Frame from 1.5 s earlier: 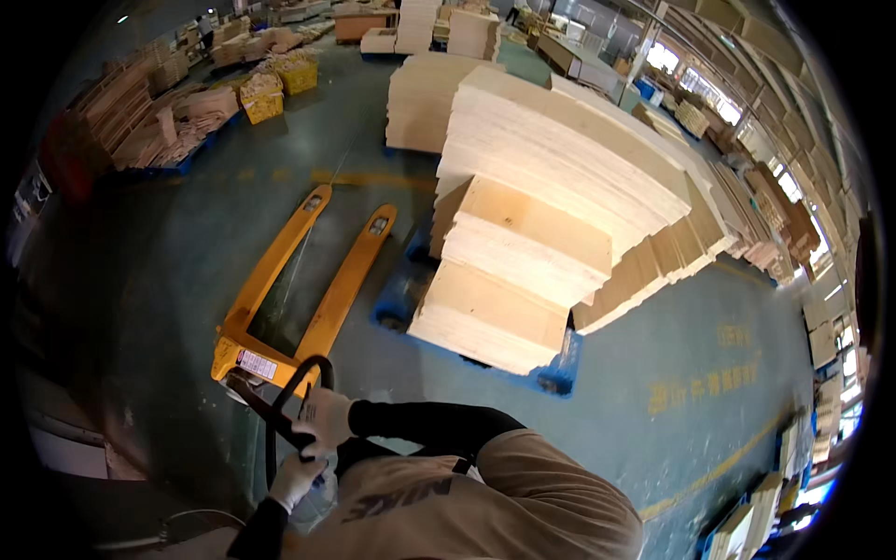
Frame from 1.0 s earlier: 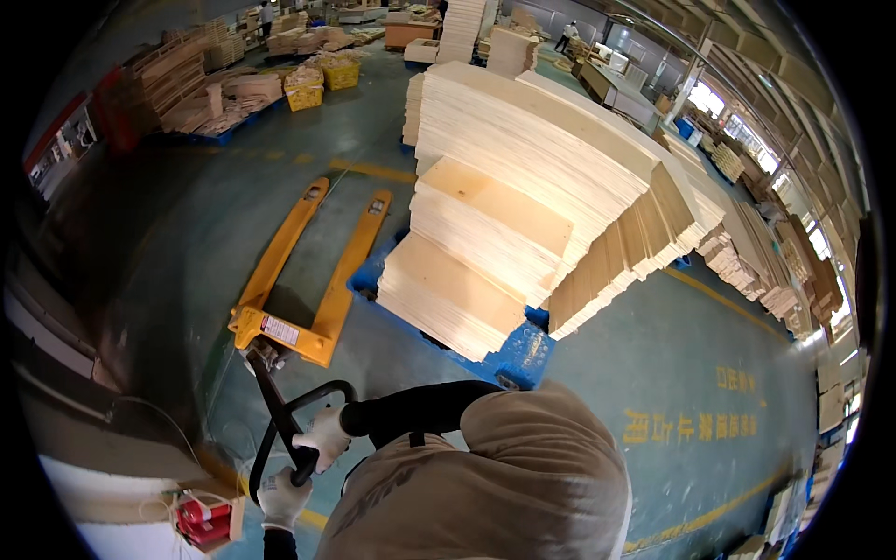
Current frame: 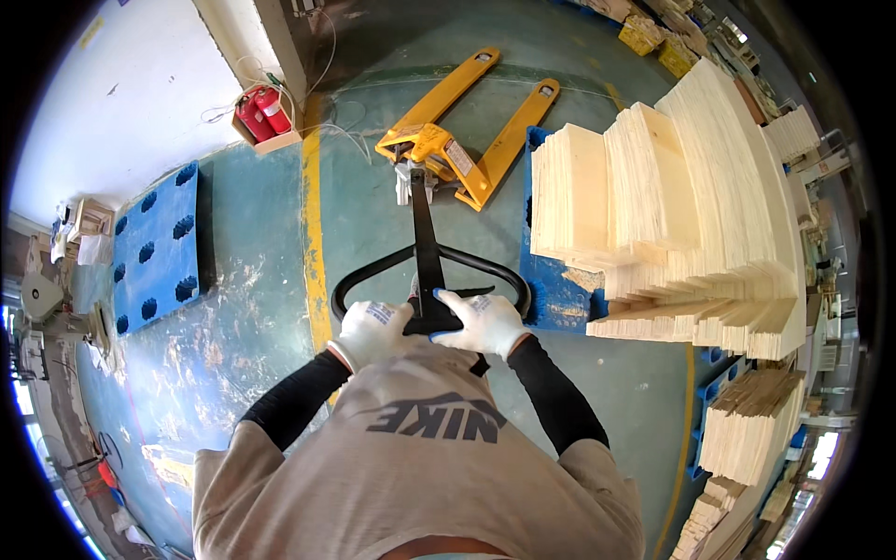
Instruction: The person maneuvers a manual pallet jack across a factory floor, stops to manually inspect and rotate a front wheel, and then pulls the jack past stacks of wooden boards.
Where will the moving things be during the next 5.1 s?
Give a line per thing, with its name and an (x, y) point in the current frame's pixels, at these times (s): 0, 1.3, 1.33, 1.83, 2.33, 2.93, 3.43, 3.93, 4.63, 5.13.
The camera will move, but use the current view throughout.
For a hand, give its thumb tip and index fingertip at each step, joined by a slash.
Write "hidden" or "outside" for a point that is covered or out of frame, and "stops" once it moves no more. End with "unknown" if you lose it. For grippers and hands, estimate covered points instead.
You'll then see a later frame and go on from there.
yellow pallet jack: (437, 154) (477, 435) (481, 442) (509, 501) (527, 533) (540, 547) outside outside outside outside
left hand: (419, 338)/(398, 321) outside outside outside outside outside outside outside outside outside
right hand: (438, 340)/(442, 290) outside outside outside outside outside outside outside outside outside

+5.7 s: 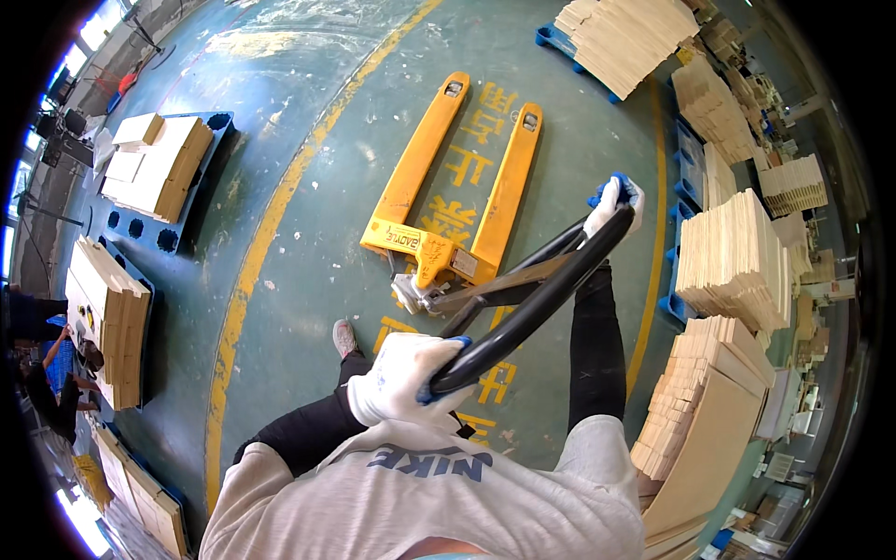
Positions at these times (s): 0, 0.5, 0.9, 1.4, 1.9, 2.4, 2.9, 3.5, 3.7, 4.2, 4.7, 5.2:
yellow pallet jack: (434, 252) (408, 213) (398, 196) (400, 193) (400, 193) (400, 193) (400, 193) (471, 90) (469, 92) (473, 87) stops
left hand: (467, 379)/(469, 347) (380, 277)/(388, 244) (318, 229)/(376, 199) (300, 90)/(302, 92) (337, 32)/(336, 35) (402, 6)/(401, 10) (468, 10)/(464, 12) (481, 64)/(475, 66) (488, 67)/(483, 73) (491, 62)/(485, 66) (496, 55)/(489, 60) (498, 53)/(490, 58)
right hand: (614, 179)/(618, 177) (578, 139)/(580, 139) (535, 136)/(526, 143) (342, 257)/(334, 262) (373, 86)/(370, 90) (432, 34)/(428, 38) (466, 26)/(463, 29) (455, 35)/(453, 35) (456, 37)/(455, 38) (453, 48)/(451, 49) (461, 60)/(461, 67) (461, 60)/(461, 63)

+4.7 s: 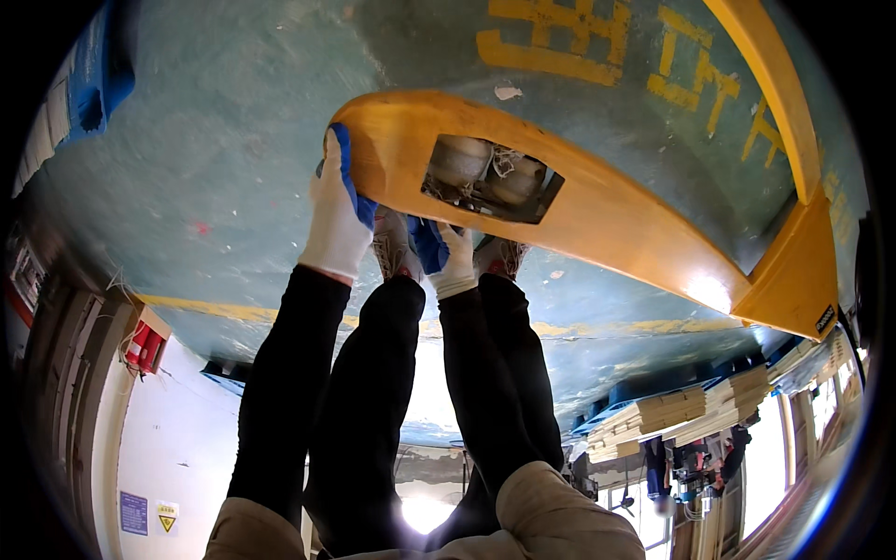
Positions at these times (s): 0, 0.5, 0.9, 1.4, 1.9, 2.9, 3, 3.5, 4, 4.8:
left hand: (330, 131)/(354, 132) (325, 135)/(351, 137) (331, 136)/(353, 136) (335, 130)/(361, 132) (346, 125)/(365, 125) (328, 439)/(315, 407) (320, 481)/(309, 450) (362, 543)/(352, 520) outside/(348, 541) (303, 525)/(308, 516)
right hand: (437, 215)/(445, 191) (428, 213)/(431, 201) (438, 206)/(441, 190) (480, 203)/(489, 198) (436, 215)/(438, 209) (578, 437)/(574, 418) (595, 466)/(590, 448) (662, 513)/(664, 501) (661, 506)/(661, 494) (722, 511)/(723, 493)

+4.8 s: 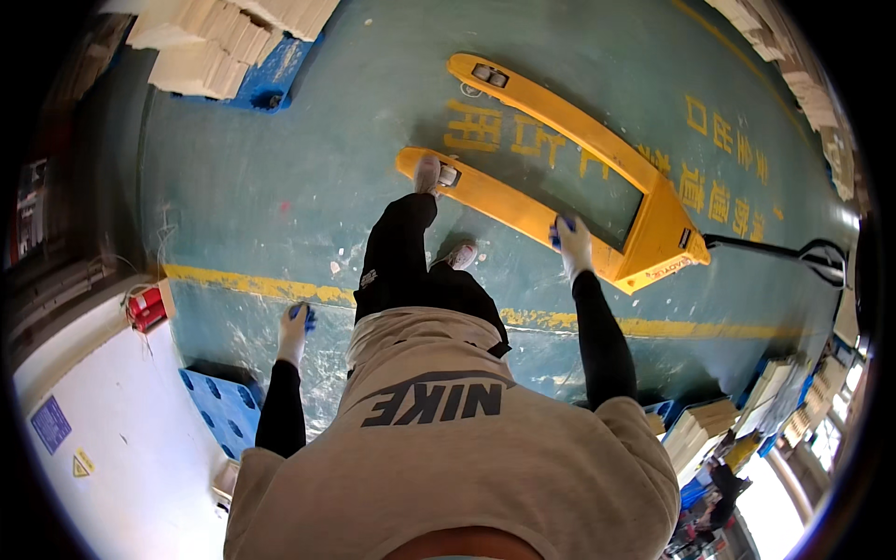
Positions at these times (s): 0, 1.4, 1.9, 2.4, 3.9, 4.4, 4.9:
yellow pallet jack: (655, 231) (655, 231) (655, 231) (569, 167) (568, 165) (558, 155) (559, 156)
left hand: (307, 303)/(311, 305) (298, 210)/(303, 215) (353, 180)/(351, 186) (406, 160)/(401, 168) stops
right hand: (557, 221)/(553, 219) (496, 172)/(498, 171) (436, 211)/(435, 214) (446, 221)/(439, 214) (448, 205)/(443, 196) (446, 187)/(460, 194) (416, 184)/(424, 187)

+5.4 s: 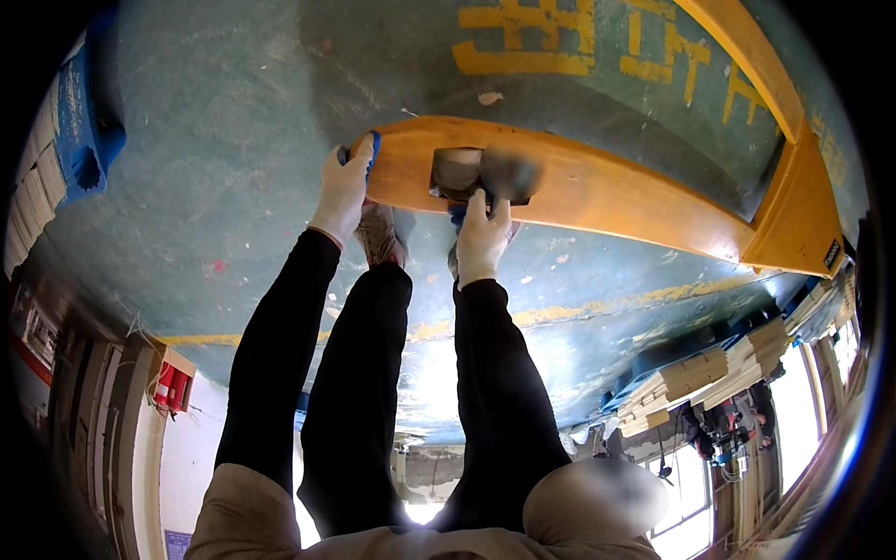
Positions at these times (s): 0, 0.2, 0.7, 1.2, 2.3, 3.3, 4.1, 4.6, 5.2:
yellow pallet jack: (787, 203) (813, 232) (798, 212) (798, 212) (822, 282) (857, 314) hidden hidden (861, 318)
left hand: (372, 137)/(369, 149) (360, 162)/(354, 160) (302, 398)/(293, 378) (613, 484)/(599, 481) unknown
right hand: (478, 192)/(488, 183) (491, 221)/(500, 208) (586, 432)/(582, 414) (688, 470)/(682, 458) unknown

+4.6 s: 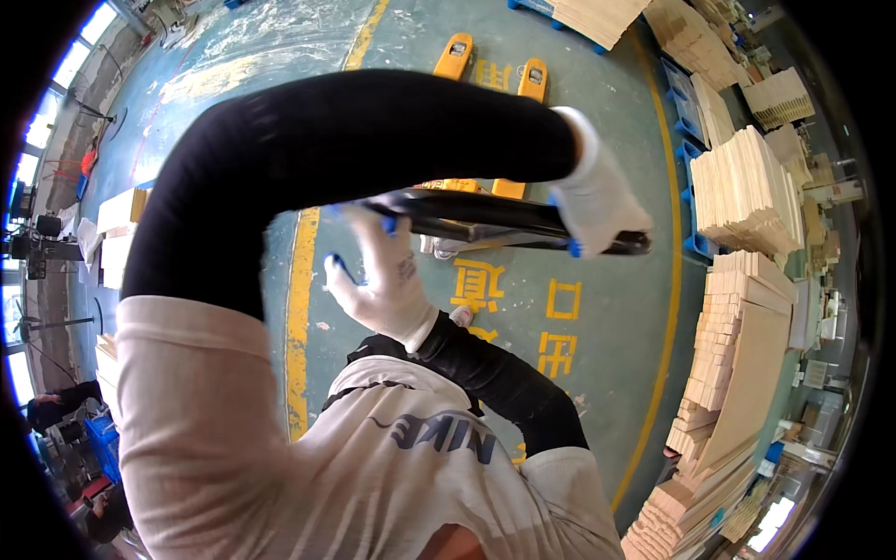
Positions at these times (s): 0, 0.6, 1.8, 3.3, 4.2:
yellow pallet jack: (462, 189) (432, 222) (445, 315) (412, 492) (398, 432)
left hand: (588, 241)/(614, 227) (425, 249)/(408, 235) (457, 550)/(448, 544) outside outside
right hand: (349, 261)/(358, 213) (532, 241)/(556, 243) (506, 538)/(512, 523) outside outside

